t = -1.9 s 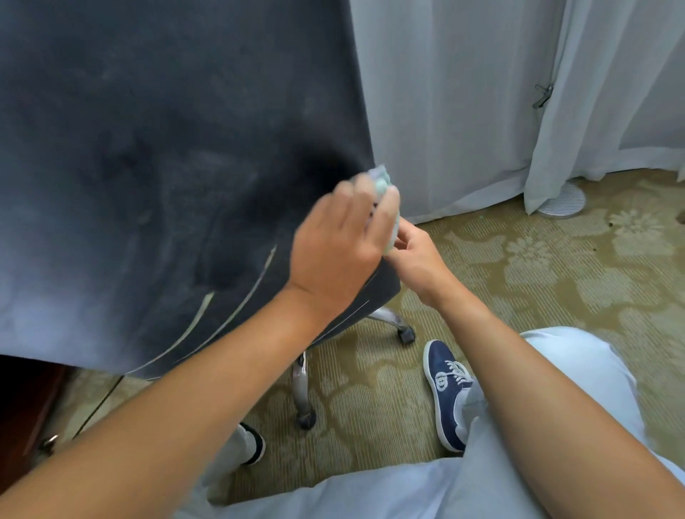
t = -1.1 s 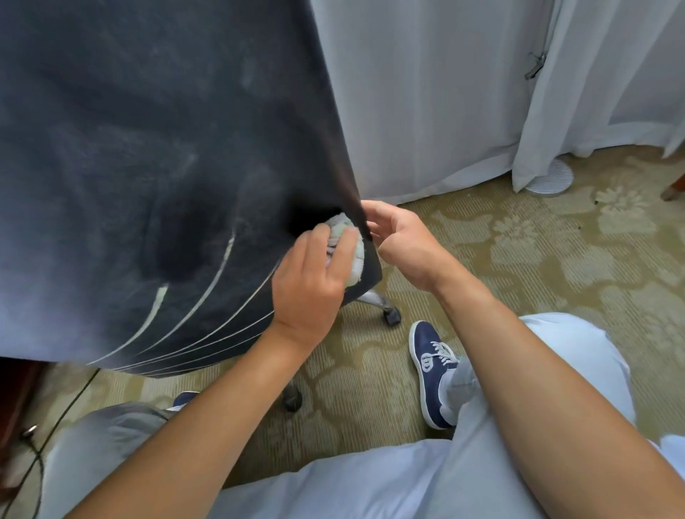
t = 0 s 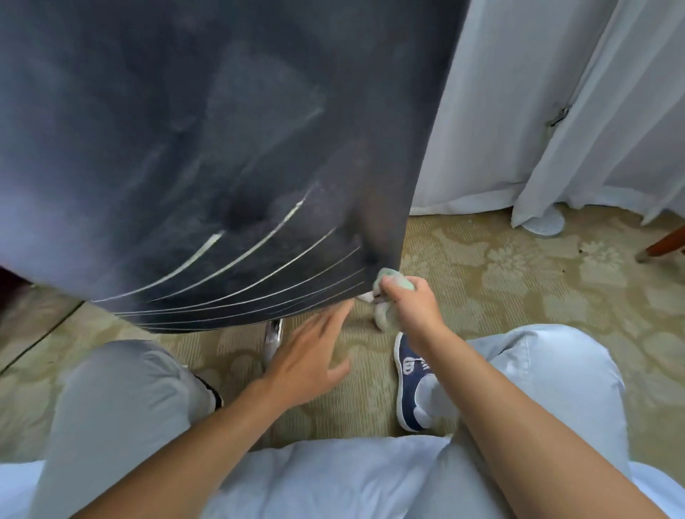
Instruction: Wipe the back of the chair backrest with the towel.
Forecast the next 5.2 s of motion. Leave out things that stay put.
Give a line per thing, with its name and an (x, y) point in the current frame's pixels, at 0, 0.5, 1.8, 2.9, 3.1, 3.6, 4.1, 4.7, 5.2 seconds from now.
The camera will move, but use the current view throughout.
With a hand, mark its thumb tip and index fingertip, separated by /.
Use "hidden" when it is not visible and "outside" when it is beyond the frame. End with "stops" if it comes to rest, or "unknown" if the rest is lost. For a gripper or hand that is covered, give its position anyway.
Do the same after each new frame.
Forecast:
pale green crumpled towel: (386, 294) (330, 307) (345, 288) (326, 281) (347, 269) (339, 265) (372, 226) (347, 203) (391, 122)
black leather swivel office chair: (219, 107) (235, 135) (247, 145) (242, 135) (246, 135) (247, 128) (182, 98) (142, 55) (132, 37)
left hand: (355, 351)/(348, 295) (316, 345)/(307, 297) (313, 352)/(316, 302) (314, 338)/(313, 283) (306, 342)/(312, 288) (306, 335)/(311, 280) (288, 288)/(277, 226) (207, 190)/(206, 128) (208, 181)/(201, 114)
right hand: (382, 282)/(391, 283) (326, 306)/(335, 298) (341, 289)/(349, 282) (323, 268)/(332, 265) (352, 252)/(361, 248) (338, 254)/(346, 246) (362, 222)/(378, 202) (333, 191)/(352, 178) (377, 109)/(398, 99)

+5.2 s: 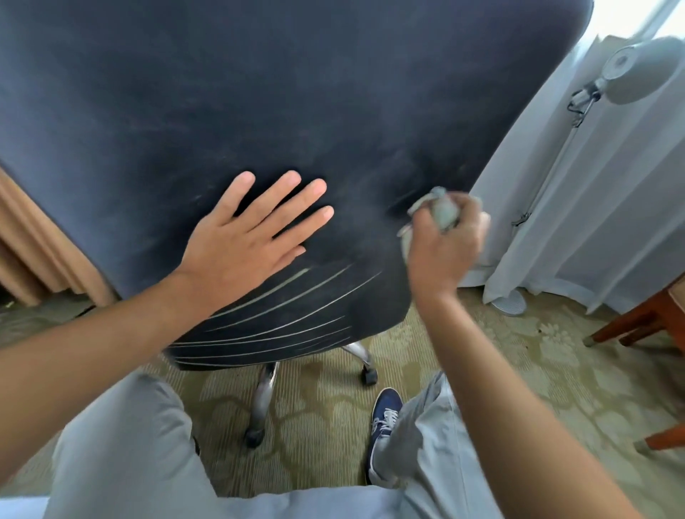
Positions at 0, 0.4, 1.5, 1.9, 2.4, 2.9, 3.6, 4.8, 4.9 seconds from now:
pale green crumpled towel: (432, 215) (418, 237) (383, 241) (408, 185) (316, 286) (342, 278) (321, 311) (362, 312) (337, 336)
black leather swivel office chair: (289, 144) (300, 140) (291, 137) (286, 138) (294, 134) (295, 142) (296, 157) (287, 165) (287, 167)
left hand: (301, 235)/(321, 195) (330, 239)/(354, 203) (323, 230)/(357, 193) (276, 228)/(300, 183) (274, 229)/(306, 188) (298, 264)/(332, 226) (305, 265)/(339, 233) stops
right hand: (424, 206)/(439, 202) (413, 226)/(425, 222) (374, 231)/(388, 233) (407, 170)/(423, 180) (305, 277)/(320, 274) (338, 263)/(352, 272) (317, 299)/(328, 306) (371, 295)/(373, 302) (339, 323)/(343, 328)

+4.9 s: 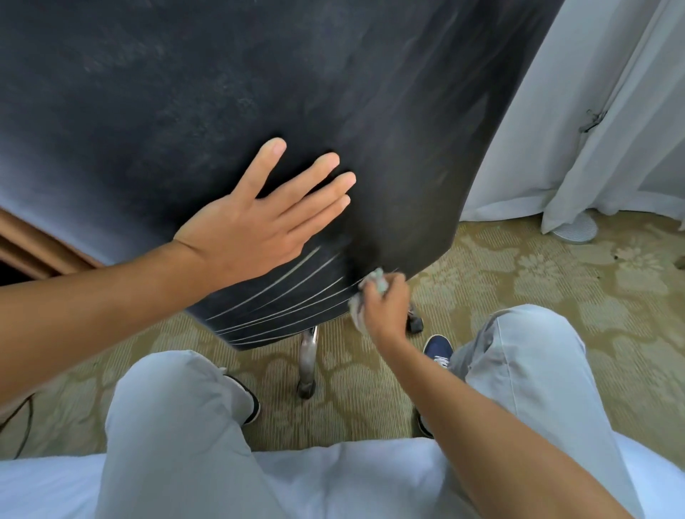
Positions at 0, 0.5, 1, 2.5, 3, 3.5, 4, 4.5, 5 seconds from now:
pale green crumpled towel: (368, 292) (403, 279) (414, 284) (366, 321) (335, 332) (357, 316) (290, 342) (180, 325) (256, 343)
black leather swivel office chair: (278, 102) (283, 120) (305, 140) (295, 169) (297, 179) (301, 182) (285, 176) stops
left hand: (310, 222)/(345, 180) (340, 277)/(368, 239) (354, 300)/(378, 255) (378, 331)/(366, 326) (339, 325)/(329, 334) (371, 312)/(366, 313) (296, 335)/(291, 340) (199, 331)/(186, 330) (278, 344)/(256, 344)
right hand: (368, 278)/(374, 283) (421, 267)/(414, 262) (423, 270)/(422, 267) (383, 307)/(374, 312) (377, 295)/(378, 295) (370, 302)/(371, 293) (367, 301)/(369, 289) (371, 306)/(367, 289) (365, 310)/(362, 295)

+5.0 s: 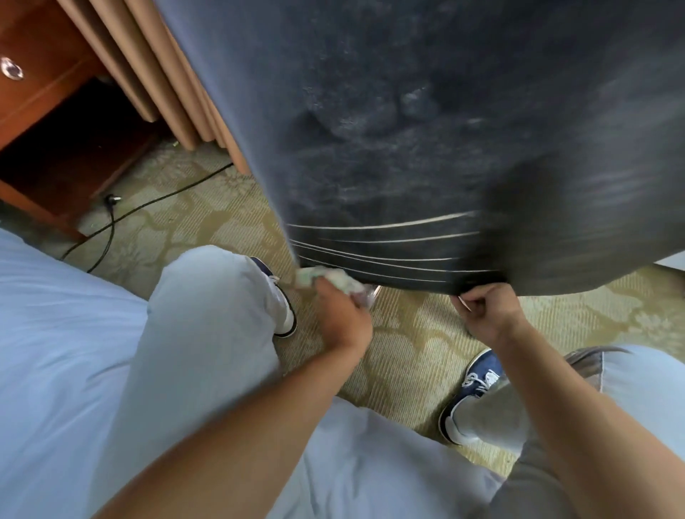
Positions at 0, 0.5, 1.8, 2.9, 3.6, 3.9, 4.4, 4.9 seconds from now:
pale green crumpled towel: (333, 280) (315, 253) (437, 296) (384, 263) (272, 243) (324, 261) (364, 264) (479, 280)
black leather swivel office chair: (449, 102) (440, 104) (467, 94) (464, 89) (473, 74) (471, 74) (464, 78) (451, 91)
left hand: (355, 292)/(332, 281) (316, 252)/(294, 242) (437, 315)/(438, 287) (363, 284)/(367, 261) (267, 262)/(268, 253) (332, 278)/(307, 251) (381, 273)/(353, 251) (478, 298)/(464, 260)
right hand: (459, 299)/(466, 282) (430, 296)/(435, 279) (444, 293)/(424, 290) (458, 300)/(455, 288) (491, 299)/(485, 288) (490, 299)/(491, 288) (477, 299)/(477, 282) (480, 290)/(468, 281)

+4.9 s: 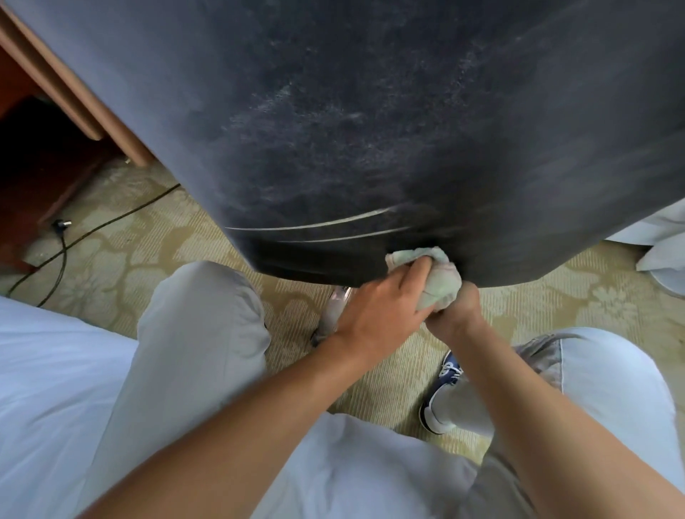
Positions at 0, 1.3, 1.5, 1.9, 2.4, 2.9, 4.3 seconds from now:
pale green crumpled towel: (432, 275) (321, 276) (327, 284) (262, 267) (354, 290) (437, 256) (263, 257)
black leather swivel office chair: (391, 91) (399, 28) (407, 46) (422, 73) (448, 58) (458, 28) (444, 38)
left hand: (433, 293)/(417, 257) (263, 259)/(268, 265) (237, 248)/(222, 226) (239, 258)/(249, 246) (241, 257)/(251, 260) (256, 269)/(267, 246) (268, 262)/(270, 241)
right hand: (441, 284)/(429, 276) (312, 264)/(332, 265) (321, 275)/(336, 281) (275, 274)/(270, 273) (359, 280)/(368, 287) (450, 248)/(471, 253) (247, 258)/(264, 256)

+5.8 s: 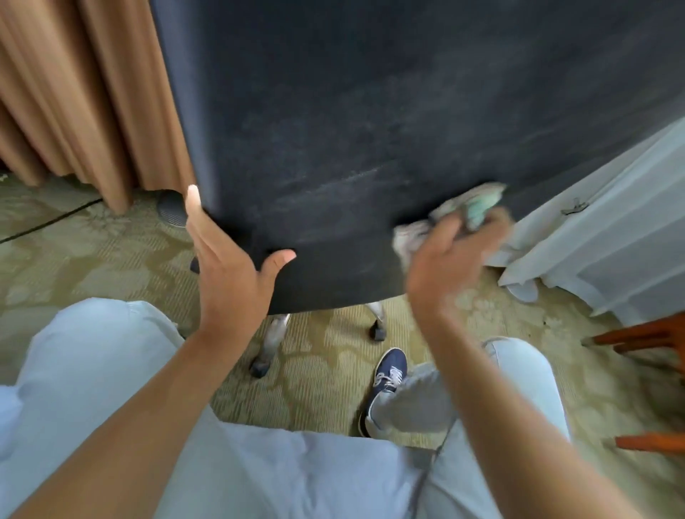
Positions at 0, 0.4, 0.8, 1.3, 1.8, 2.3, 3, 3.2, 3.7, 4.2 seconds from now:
pale green crumpled towel: (447, 216) (373, 251) (295, 239) (322, 93) (296, 117) (235, 220) (237, 269) (228, 201) (246, 204) outside
black leather swivel office chair: (385, 112) (388, 84) (422, 59) (435, 62) (423, 68) (417, 67) (415, 70) (415, 74) (458, 93) (444, 78)
left hand: (292, 248)/(195, 199) (276, 257)/(195, 201) (249, 262)/(205, 191) (246, 235)/(169, 114) (205, 237)/(160, 106) (208, 231)/(149, 99) (150, 246)/(157, 107) (183, 235)/(156, 102) (140, 56)/outside (299, 70)/outside
right hand: (461, 216)/(472, 214) (385, 240)/(396, 234) (289, 237)/(290, 237) (350, 96)/(338, 102) (308, 141)/(257, 100) (248, 235)/(229, 229) (263, 290)/(244, 274) (232, 205)/(237, 192) (266, 210)/(240, 200) outside

